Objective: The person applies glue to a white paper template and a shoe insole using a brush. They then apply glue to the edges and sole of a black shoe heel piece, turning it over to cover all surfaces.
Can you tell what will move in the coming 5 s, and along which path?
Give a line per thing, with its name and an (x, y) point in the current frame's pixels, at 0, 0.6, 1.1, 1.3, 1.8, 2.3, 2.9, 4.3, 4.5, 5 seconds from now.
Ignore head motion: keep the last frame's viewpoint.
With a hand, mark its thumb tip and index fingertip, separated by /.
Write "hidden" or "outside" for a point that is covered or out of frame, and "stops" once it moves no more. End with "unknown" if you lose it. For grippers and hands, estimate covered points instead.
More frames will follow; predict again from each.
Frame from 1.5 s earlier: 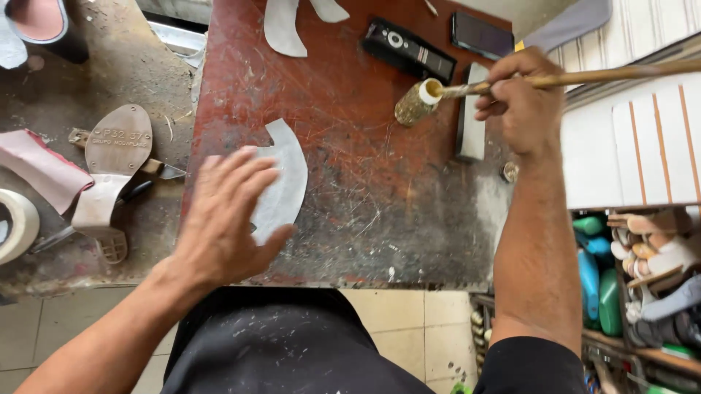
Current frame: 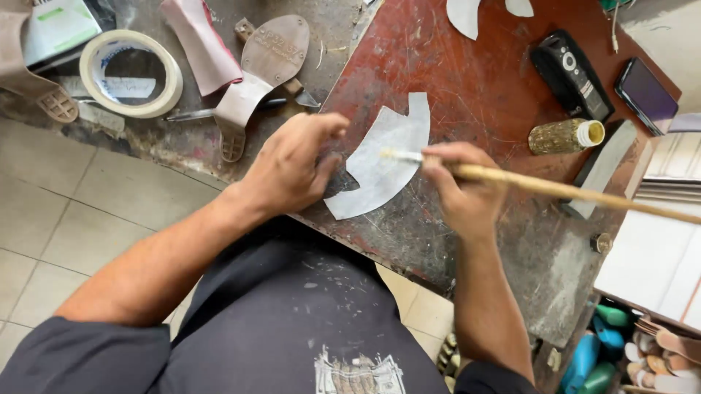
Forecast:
long wooden glue brush: (548, 187) (534, 162) (526, 157) (511, 183) (511, 167) (521, 173) (532, 190) (518, 112) (526, 115) (507, 130)
left hand: (343, 151)/(347, 128) (320, 199)/(314, 160) stops
right hand: (429, 164)/(445, 160) (414, 118)/(428, 121) (396, 135)/(407, 134) (382, 160)/(396, 161) (388, 146)/(399, 149) (406, 165)/(416, 170) (420, 133)/(427, 140) (412, 141)/(424, 143) (403, 141)/(414, 143) (369, 165)/(380, 165)

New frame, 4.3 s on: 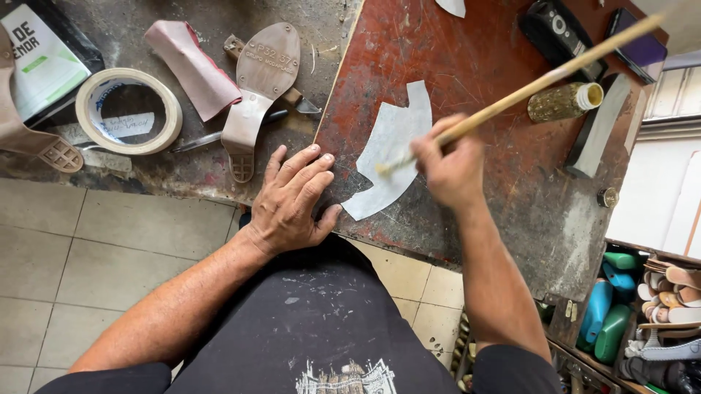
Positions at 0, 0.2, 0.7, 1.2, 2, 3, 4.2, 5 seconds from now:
long wooden glue brush: (526, 92) (536, 95) (524, 115) (532, 194) (524, 147) (543, 228) (407, 347) (545, 161)
left hand: (339, 205)/(333, 175) (341, 205)/(334, 174) (341, 204)/(335, 174) (339, 203)/(334, 175) (340, 203)/(334, 175) (338, 203)/(335, 176) (325, 213)/(331, 188) (332, 212)/(336, 185)
right hand: (422, 134)/(434, 134) (414, 137)/(426, 137) (388, 167)/(400, 166) (400, 190)/(413, 196) (407, 109)/(420, 114) (416, 174)/(426, 188) (362, 243)/(372, 257) (470, 115)/(478, 124)

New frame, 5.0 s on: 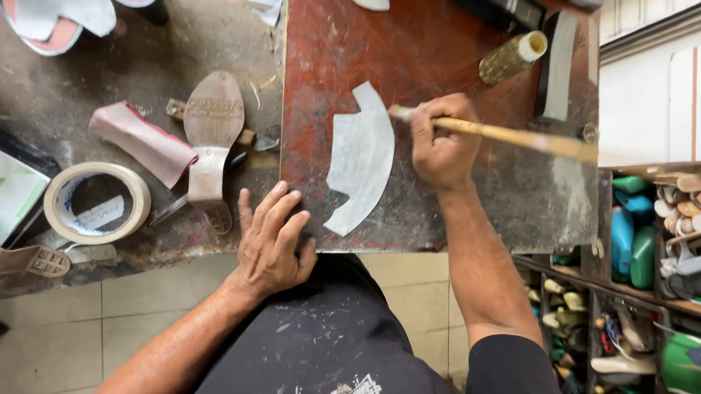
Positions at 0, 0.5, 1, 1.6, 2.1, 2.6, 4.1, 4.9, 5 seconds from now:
long wooden glue brush: (498, 132) (454, 110) stops
black heeled sole with reddish-brown insole: (145, 9) (145, 9) (145, 9) (145, 9) (145, 9) (145, 9) (233, 57) (445, 211) (427, 217)
white notched template piece: (66, 15) (66, 15) (66, 15) (66, 15) outside outside outside hidden hidden
left hand: (314, 239)/(308, 213) (314, 238)/(304, 214) (315, 234)/(292, 221) (252, 140)/(232, 100) (130, 35)/outside (106, 11)/outside (221, 105)/(204, 117) (426, 234)/(414, 182) (419, 227)/(408, 182)
right hand: (414, 110)/(424, 116) (457, 146)/(468, 125) (471, 157)/(481, 139) (392, 250)/(400, 245) (375, 270)/(379, 273) (381, 274)/(384, 277) (405, 246)/(412, 244) (453, 198)/(460, 172) (487, 193)/(471, 148)

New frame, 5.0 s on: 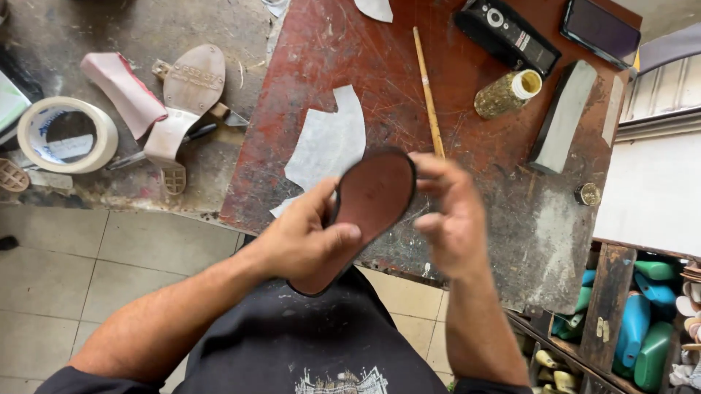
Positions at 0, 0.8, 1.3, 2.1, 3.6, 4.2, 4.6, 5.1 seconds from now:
long wooden glue brush: (430, 113) (541, 210) outside outside hidden (611, 291) (567, 213) (539, 262)
black heeled sole with reddish-brown insole: (353, 219) (403, 174) (434, 184) (434, 184) (434, 184) (384, 280) (373, 278) (377, 273)
small open glue bottle: (506, 94) (506, 94) (506, 94) (544, 190) (547, 197) stops
left hand: (354, 231)/(356, 184) (419, 178)/(408, 152) (488, 164)/(464, 92) (546, 211)/(554, 159) (459, 258)/(408, 252) (373, 308)/(355, 279) (360, 305)/(347, 277) (359, 303)/(346, 278)
right hand: (418, 209)/(424, 163) (514, 259)/(535, 239) (655, 285)/(643, 266) outside outside (521, 273)/(536, 258) (460, 206)/(488, 197) (438, 252)/(462, 247)

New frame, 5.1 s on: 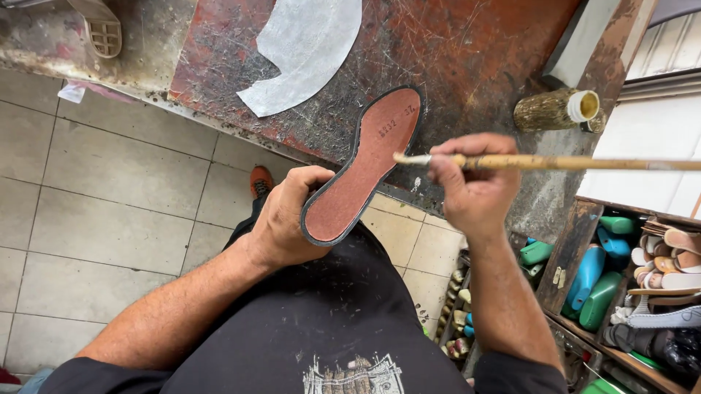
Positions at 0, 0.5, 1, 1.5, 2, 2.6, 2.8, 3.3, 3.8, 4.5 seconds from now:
long wooden glue brush: (553, 162) (556, 86) (537, 123) (559, 108) (529, 85) (535, 123) (545, 139) (513, 103) (568, 94) (559, 157)
right hand: (435, 154)/(465, 147) (429, 77)/(462, 76) (406, 115)/(432, 115) (438, 91)/(466, 96) (407, 113)/(429, 111) (414, 150)/(441, 146) (421, 146)/(449, 147) (384, 120)/(414, 118) (433, 76)/(451, 84) (416, 152)/(446, 154)

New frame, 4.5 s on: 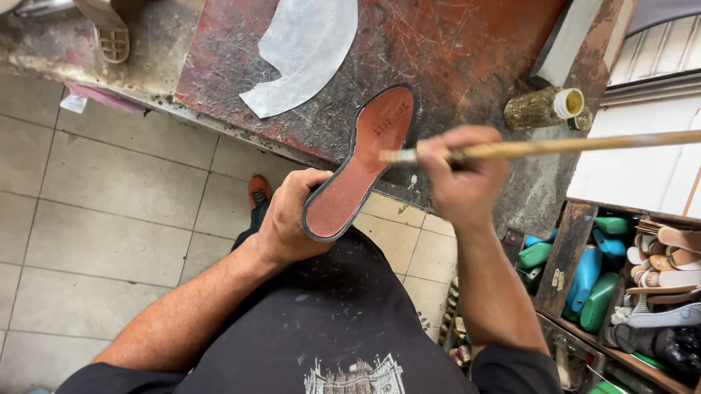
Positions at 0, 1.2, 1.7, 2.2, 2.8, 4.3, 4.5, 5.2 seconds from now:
long wooden glue brush: (548, 147) outside outside outside (570, 90) (544, 52) (549, 61) (542, 91)
black heeled sole with reddish-brown insole: (359, 166) (388, 96) (388, 96) (388, 96) (395, 96) stops
left hand: (339, 206)/(324, 178) (494, 228)/(481, 190) (521, 134)/(534, 80) (507, 182)/(525, 123) (376, 149)/(349, 112) (364, 138)/(349, 127) (363, 139)/(347, 128) (364, 145)/(348, 131)
right hand: (413, 147)/(441, 148) (614, 105)/(615, 101) (666, 102)/(691, 97) outside (444, 87)/(461, 84) (424, 76)/(444, 77) (426, 69)/(444, 71) (416, 120)/(438, 118)

